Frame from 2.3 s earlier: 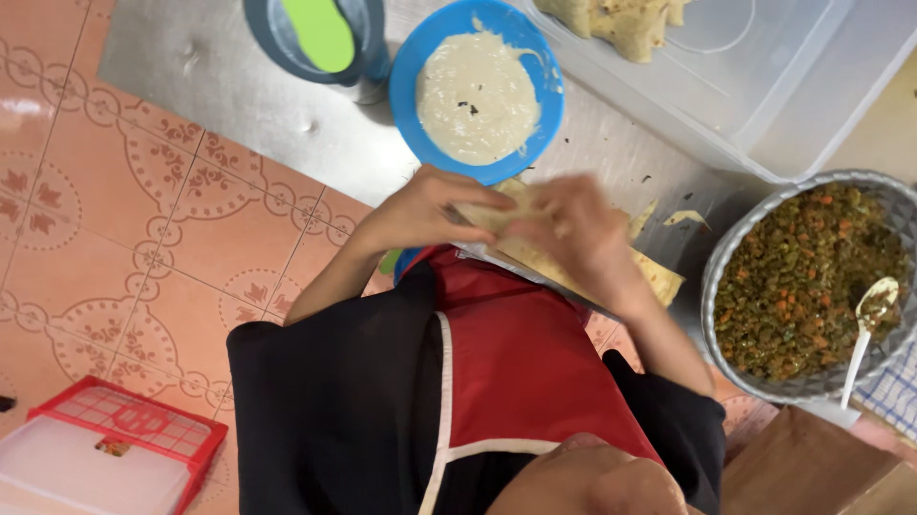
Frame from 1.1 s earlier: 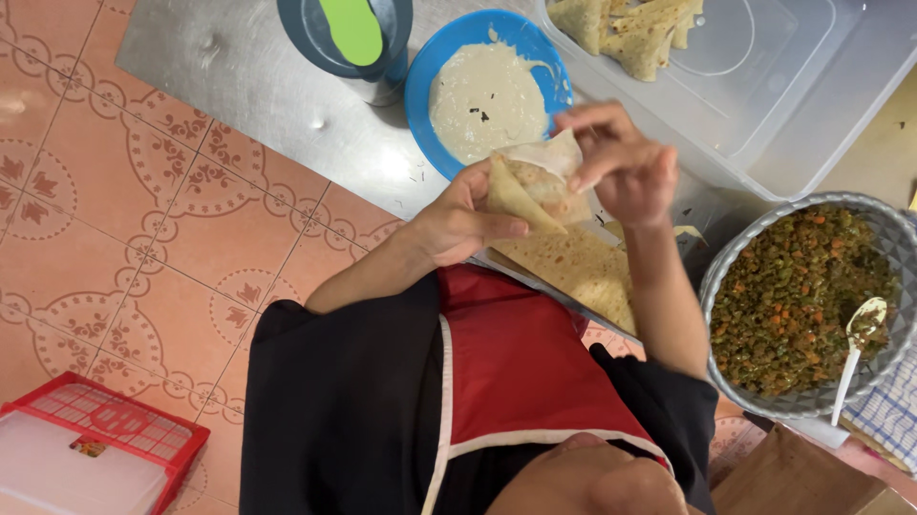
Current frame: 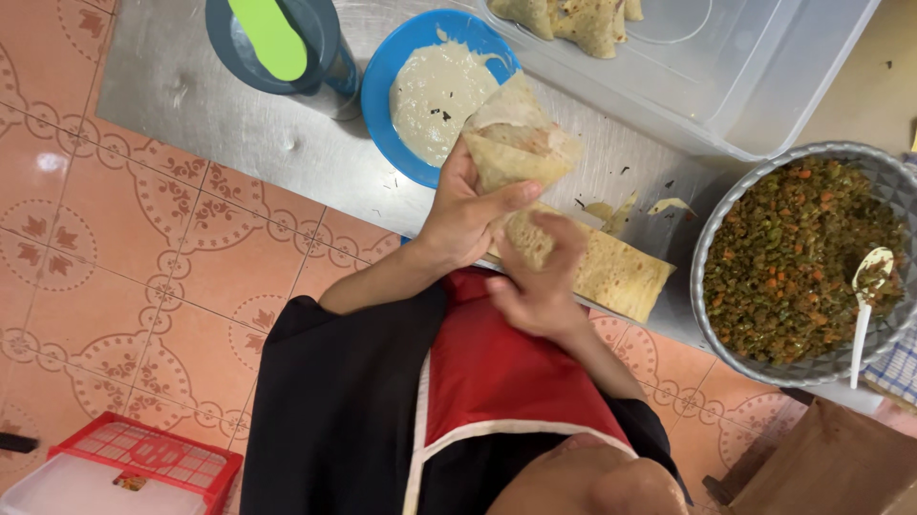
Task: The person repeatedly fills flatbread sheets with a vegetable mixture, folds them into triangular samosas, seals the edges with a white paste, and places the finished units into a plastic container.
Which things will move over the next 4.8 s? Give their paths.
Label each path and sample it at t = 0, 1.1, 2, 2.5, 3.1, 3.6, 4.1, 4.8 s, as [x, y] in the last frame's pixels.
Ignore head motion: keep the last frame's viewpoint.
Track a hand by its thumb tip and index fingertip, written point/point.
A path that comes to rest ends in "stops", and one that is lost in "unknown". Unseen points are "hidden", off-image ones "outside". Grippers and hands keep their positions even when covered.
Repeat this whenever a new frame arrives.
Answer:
folded triangular samosa: [516, 146] [607, 176] hidden hidden hidden hidden hidden hidden
flatbread sheet: [595, 265] [595, 265] [595, 265] [595, 265] [595, 265] [585, 266] [548, 231] [542, 228]
left hand: [532, 197]/[519, 129] [602, 191]/[612, 140] unknown
right hand: [504, 262]/[532, 223] [622, 217]/[666, 192] [562, 233]/[573, 208] [568, 234]/[578, 210] [617, 295]/[634, 285] [627, 304]/[650, 295] [604, 282]/[626, 280] [591, 280]/[633, 263]

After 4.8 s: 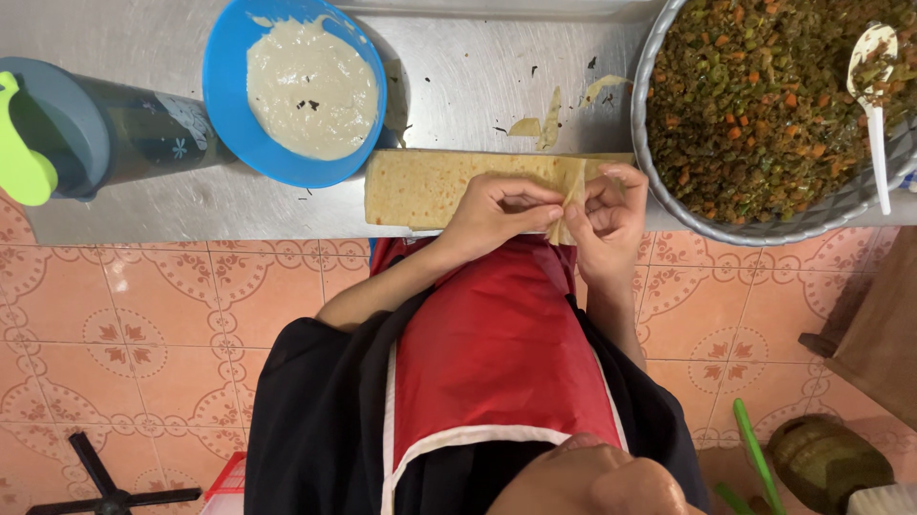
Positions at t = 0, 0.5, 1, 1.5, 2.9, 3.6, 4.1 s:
flatbread sheet: [473, 180] [464, 181] [454, 180] [443, 187] [341, 191] [358, 207] [280, 267]
left hand: [551, 213]/[558, 202] [550, 210]/[557, 209] [541, 223]/[522, 217] [356, 179]/[351, 168] [71, 361]/[56, 320] [364, 228]/[325, 194] [276, 301]/[263, 257]
right hand: [567, 205]/[606, 168] [564, 221]/[606, 177] [567, 216]/[602, 181] [610, 198]/[637, 175] [593, 191]/[603, 178] [474, 195]/[475, 154] [465, 205]/[477, 150]

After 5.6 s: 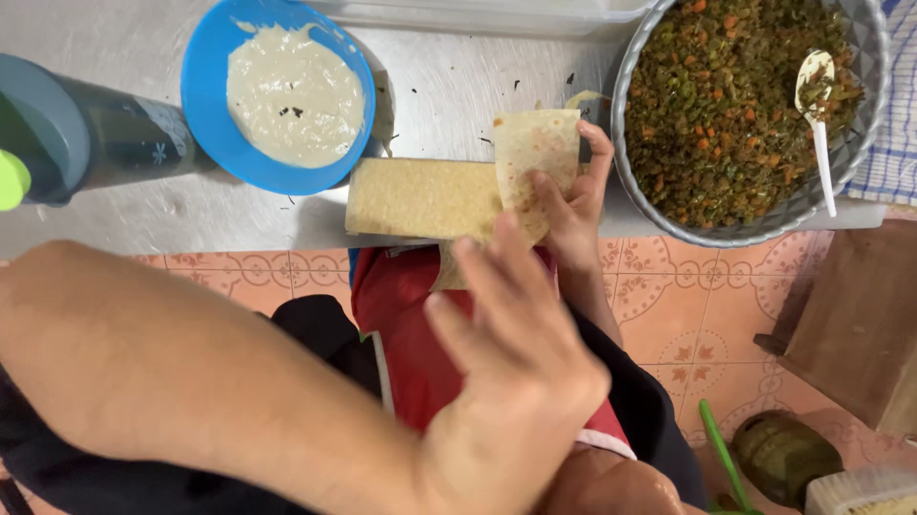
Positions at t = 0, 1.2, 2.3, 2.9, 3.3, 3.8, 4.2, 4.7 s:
flatbread sheet: [533, 179] [513, 185] [532, 186] [500, 228] [504, 237] [460, 182] [467, 177] [503, 158]
white plastic spoon: [818, 123] [818, 123] [818, 123] [818, 123] [818, 123] [775, 133] [761, 105] [775, 140]
left hand: [499, 318]/[505, 251] [483, 177]/[499, 161] [490, 187]/[493, 156] [433, 240]/[465, 221] [469, 275]/[493, 260] [478, 230]/[481, 209] [483, 223]/[481, 187] [499, 201]/[509, 172]
right hand: [533, 174]/[579, 127] [556, 154]/[588, 114] [559, 214]/[571, 124] [518, 207]/[528, 184] [597, 175]/[601, 150] [812, 159]/[832, 125] [792, 103]/[793, 73] [802, 160]/[814, 154]

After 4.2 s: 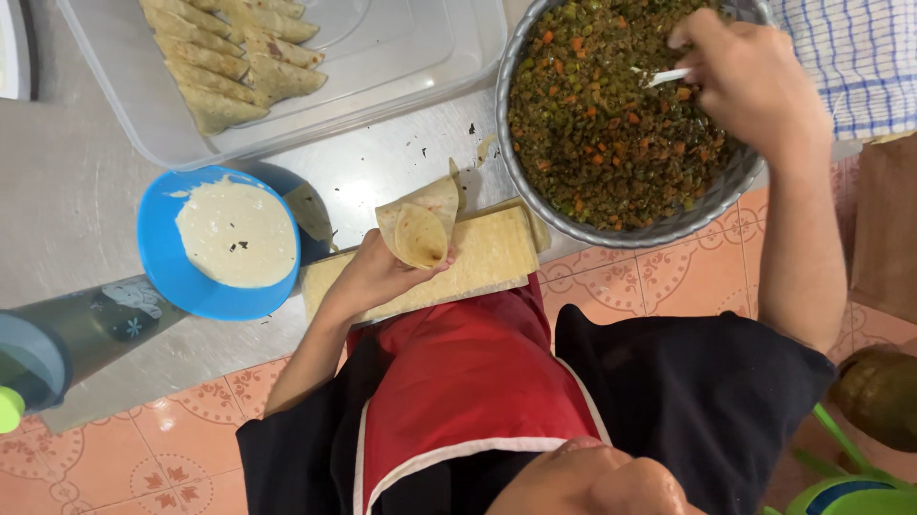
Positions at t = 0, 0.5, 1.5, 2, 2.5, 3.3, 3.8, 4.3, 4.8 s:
flatbread sheet: [420, 227] [448, 201] [652, 42] [628, 50] [631, 117] [585, 101] [648, 104] [640, 93] [613, 68]
white plastic spoon: [671, 76] [705, 100] [726, 99] [720, 101] [664, 110] [692, 99] stops
left hand: [446, 265]/[438, 231] [456, 240]/[457, 211] [641, 124]/[631, 28] [635, 130]/[619, 54] [633, 150]/[635, 120] [594, 168]/[599, 84] [643, 110]/[647, 83] [592, 131]/[562, 138] [607, 153]/[614, 114]
right hand: [705, 62]/[689, 37] [747, 108]/[752, 101] [756, 135]/[761, 138] [748, 131]/[754, 146] [705, 149]/[693, 156] [599, 155]/[598, 105] [639, 128]/[637, 91] [651, 118]/[667, 91] [635, 111]/[692, 41]

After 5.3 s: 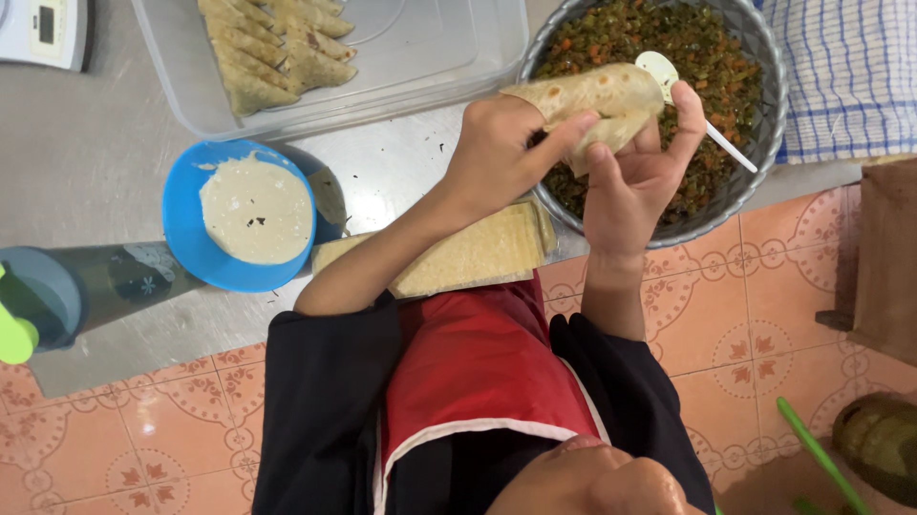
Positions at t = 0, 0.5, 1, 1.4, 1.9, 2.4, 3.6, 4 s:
flatbread sheet: [602, 106] [483, 199] [408, 211] [359, 293] [282, 272] [287, 286] [342, 263] [395, 265]
left hand: [589, 125]/[572, 114] [446, 221]/[450, 211] [386, 251]/[384, 248] [380, 309]/[353, 267] [307, 294]/[269, 255] [321, 306]/[286, 253] [368, 292]/[326, 231] [361, 277]/[366, 242]
right hand: [592, 144]/[676, 88] [523, 196]/[542, 119] [427, 225]/[449, 160] [385, 278]/[357, 265] [265, 211]/[310, 201] [214, 250]/[272, 266] [390, 255]/[356, 203] [427, 238]/[415, 189]

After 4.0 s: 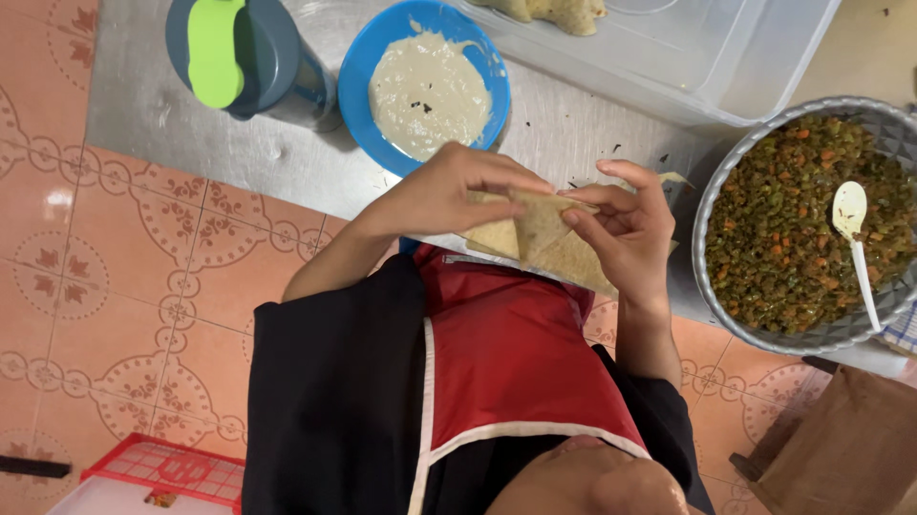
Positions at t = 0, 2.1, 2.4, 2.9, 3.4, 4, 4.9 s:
flatbread sheet: [570, 255] [570, 255] [570, 255] [508, 227] [548, 234] [558, 256] [590, 252]
left hand: [516, 216]/[539, 186] [670, 30]/[670, 22] [548, 245]/[549, 227] [602, 253]/[605, 226] [560, 262]/[575, 239] [564, 270]/[575, 234] [587, 222]/[598, 206]
right hand: [571, 214]/[602, 165] [539, 233]/[541, 214] [594, 266]/[608, 262] [621, 282]/[651, 276] [605, 281]/[628, 277] [583, 249]/[641, 224] [593, 273]/[607, 265]

